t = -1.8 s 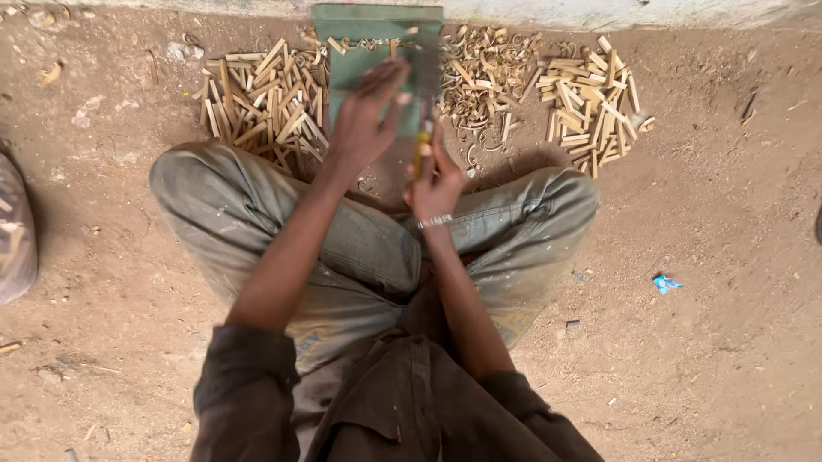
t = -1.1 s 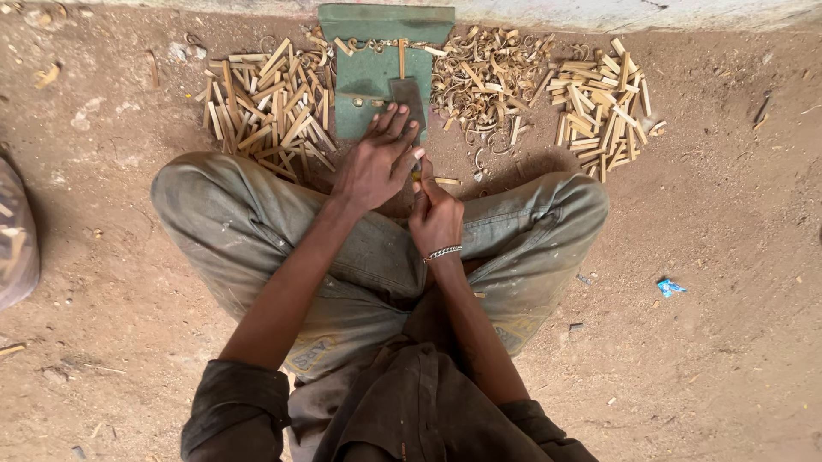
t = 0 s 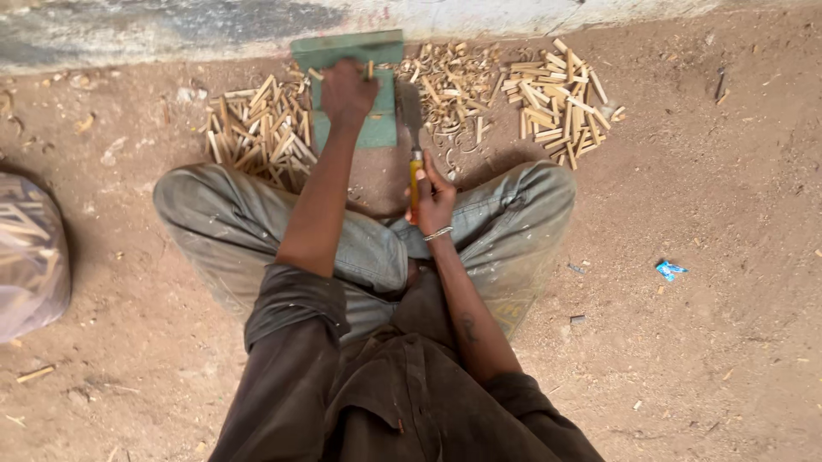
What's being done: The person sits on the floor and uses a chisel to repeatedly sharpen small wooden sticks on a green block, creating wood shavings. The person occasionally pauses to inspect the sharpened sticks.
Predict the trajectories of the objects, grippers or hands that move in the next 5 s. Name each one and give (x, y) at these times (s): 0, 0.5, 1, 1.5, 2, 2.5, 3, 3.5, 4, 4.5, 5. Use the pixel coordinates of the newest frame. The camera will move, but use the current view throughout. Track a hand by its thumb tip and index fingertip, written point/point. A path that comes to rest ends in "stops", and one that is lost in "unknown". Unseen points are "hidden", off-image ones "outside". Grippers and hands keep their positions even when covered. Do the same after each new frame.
chisel with yellow-orange handle: (415, 148) (385, 147) (382, 154) (380, 152) (373, 151) (406, 136) (432, 134) (437, 134) stops
flat green block: (360, 95) (360, 95) (360, 95) (360, 95) (360, 95) (360, 95) (360, 95) (358, 94) (375, 131) (396, 189) (396, 189)
small wooden stick: (371, 69) (394, 129) (439, 211) hidden hidden hidden hidden hidden hidden hidden hidden
left hand: (371, 81)/(362, 68) (370, 160)/(371, 138) (387, 220)/(406, 215) (342, 227)/(362, 244) (249, 133)/(234, 131) (362, 65)/(332, 55) (409, 116)/(397, 79) (384, 127)/(314, 67) (377, 168)/(306, 111) (353, 69)/(317, 59) (362, 60)/(332, 49)
right hand: (419, 172)/(424, 149) (390, 174)/(395, 150) (386, 180)/(392, 148) (383, 174)/(385, 147) (374, 175)/(380, 146) (406, 169)/(412, 146) (430, 160)/(441, 137) (436, 159)/(446, 136) stops

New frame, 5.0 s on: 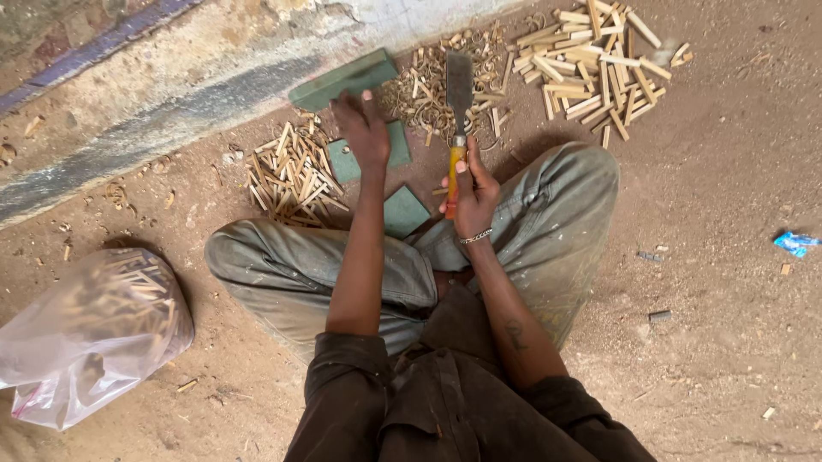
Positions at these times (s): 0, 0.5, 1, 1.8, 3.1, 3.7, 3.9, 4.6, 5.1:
chisel with yellow-orange handle: (459, 136) (466, 134) (475, 129) (464, 129) (483, 122) stops
flat green block: (403, 212) (403, 212) (403, 212) (402, 217) (365, 112) (363, 117) (364, 114) (361, 111) (365, 106)
left hand: (365, 78)/(338, 75) (381, 110)/(357, 95) (436, 148)/(404, 112) (410, 234)/(393, 180) (383, 132)/(388, 102) (393, 161)/(368, 113) (394, 169)/(368, 106) (367, 134)/(351, 139) (374, 136)/(357, 115)
right hand: (461, 163)/(471, 136) (466, 159)/(477, 131) (476, 154)/(488, 128) (466, 156)/(474, 129) (478, 153)/(494, 122) stops

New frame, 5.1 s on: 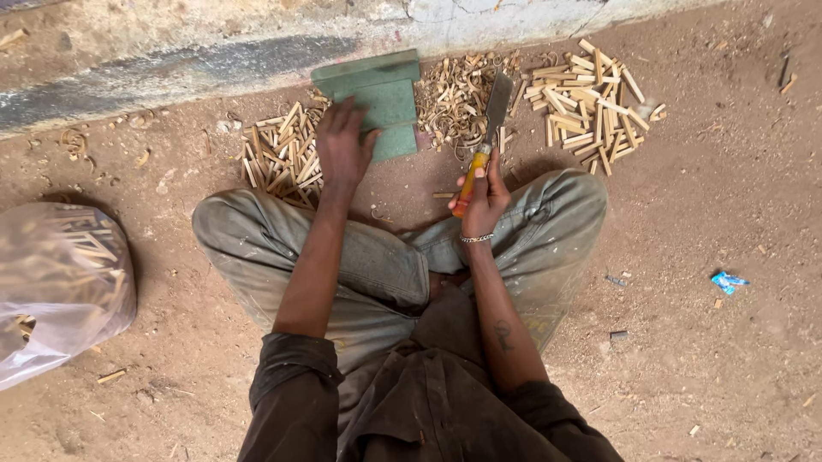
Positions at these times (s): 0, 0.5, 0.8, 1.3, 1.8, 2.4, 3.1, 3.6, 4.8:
chisel with yellow-orange handle: (485, 145) (482, 146) (485, 147) (485, 148) (481, 149) (472, 147) (465, 148) (470, 147) (513, 388)
left hand: (375, 137)/(362, 113) (383, 133)/(379, 99) (379, 133)/(379, 105) (371, 130)/(385, 100) (366, 128)/(383, 102) (374, 456)/(385, 454) (364, 351)/(375, 342) (342, 129)/(323, 134) (361, 133)/(347, 128)
right hand: (480, 169)/(497, 147) (478, 170)/(494, 148) (480, 171)/(497, 149) (481, 172)/(497, 148) (476, 174)/(493, 151) (460, 173)/(481, 149) (445, 175)/(468, 150) (450, 169)/(475, 144) (513, 403)/(514, 368)

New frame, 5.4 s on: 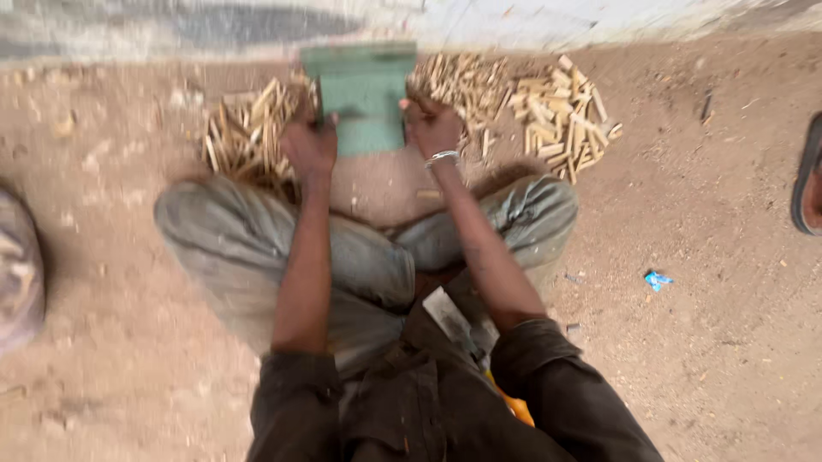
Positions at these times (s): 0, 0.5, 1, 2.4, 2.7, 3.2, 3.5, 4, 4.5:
bunch of wooden sticks: (561, 115) (561, 115) (561, 115) (561, 115) (560, 114) (560, 111) (555, 112) (525, 111) (514, 116)
left hand: (332, 119)/(308, 93) (331, 123)/(320, 109) (344, 124)/(335, 110) (338, 132)/(322, 107) (346, 136)/(308, 89) (357, 134)/(348, 106) (344, 129)/(337, 110) (345, 130)/(337, 112) (350, 128)/(345, 114)
right hand: (394, 95)/(404, 92) (390, 95)/(399, 84) (391, 119)/(405, 81) (413, 117)/(421, 88) (558, 132)/(572, 112) (524, 122)/(544, 100) (568, 100)/(611, 106) (558, 81)/(580, 68) (530, 127)/(550, 104)

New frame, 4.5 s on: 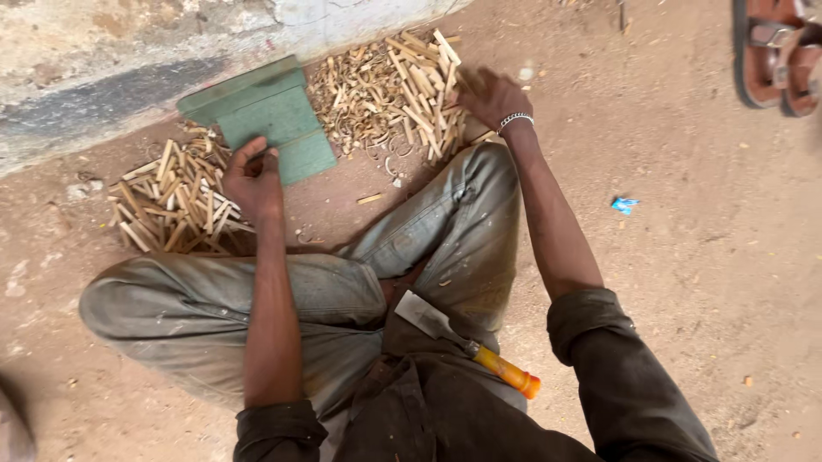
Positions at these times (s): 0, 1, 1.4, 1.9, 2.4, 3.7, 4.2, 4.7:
chisel with yellow-orange handle: (467, 345) (467, 345) (467, 345) (467, 345) (467, 345) (464, 338) (346, 196) (342, 198)
small wooden stick: hidden hidden (494, 140) (463, 117) (413, 135) (281, 104) (266, 109) (266, 109)
left hand: (273, 154)/(262, 142) (293, 132)/(282, 120) (338, 118)/(331, 107) (332, 123)/(330, 112) (348, 165)/(334, 142) (281, 95)/(278, 105) (262, 136)/(262, 134) (259, 135)/(263, 131)
right hand: (451, 94)/(464, 63) (456, 80)/(457, 72) (501, 130)/(499, 128) (480, 107)/(482, 98) (436, 131)/(425, 125) (494, 355)/(491, 317) (370, 223)/(375, 183) (364, 213)/(362, 185)

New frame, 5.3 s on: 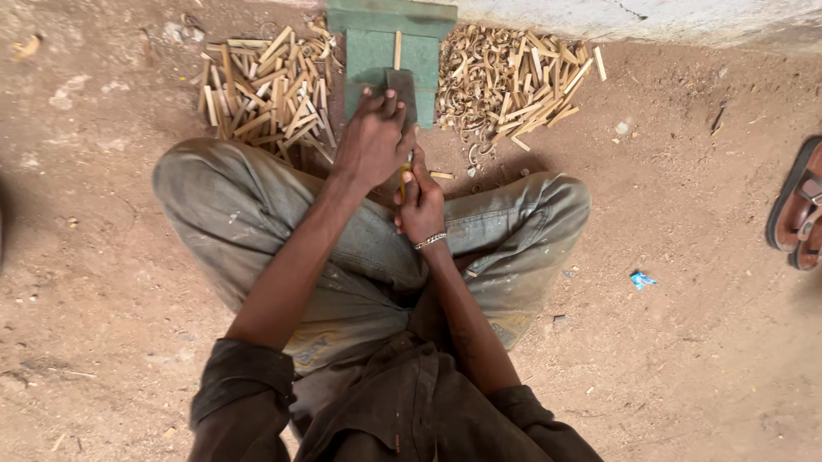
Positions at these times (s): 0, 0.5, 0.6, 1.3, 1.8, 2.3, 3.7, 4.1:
chisel with yellow-orange handle: (407, 144) (402, 136) (401, 137) (436, 129) (432, 149) (418, 146) (446, 135) (453, 135)
small wooden stick: (397, 50) (397, 50) (397, 50) (397, 50) (389, 40) (395, 42) (421, 50) hidden
left hand: (412, 128)/(397, 103) (418, 130)/(390, 98) (419, 125)/(391, 92) (374, 41)/(381, 26) (391, 35)/(383, 43) (416, 118)/(418, 94) (404, 54)/(408, 37) (302, 85)/(284, 83)
right hand: (405, 176)/(415, 147) (395, 172)/(387, 175) (397, 167)/(390, 157) (428, 116)/(437, 85) (419, 157)/(427, 128) (410, 161)/(405, 147) (427, 145)/(432, 120) (421, 144)/(433, 117)

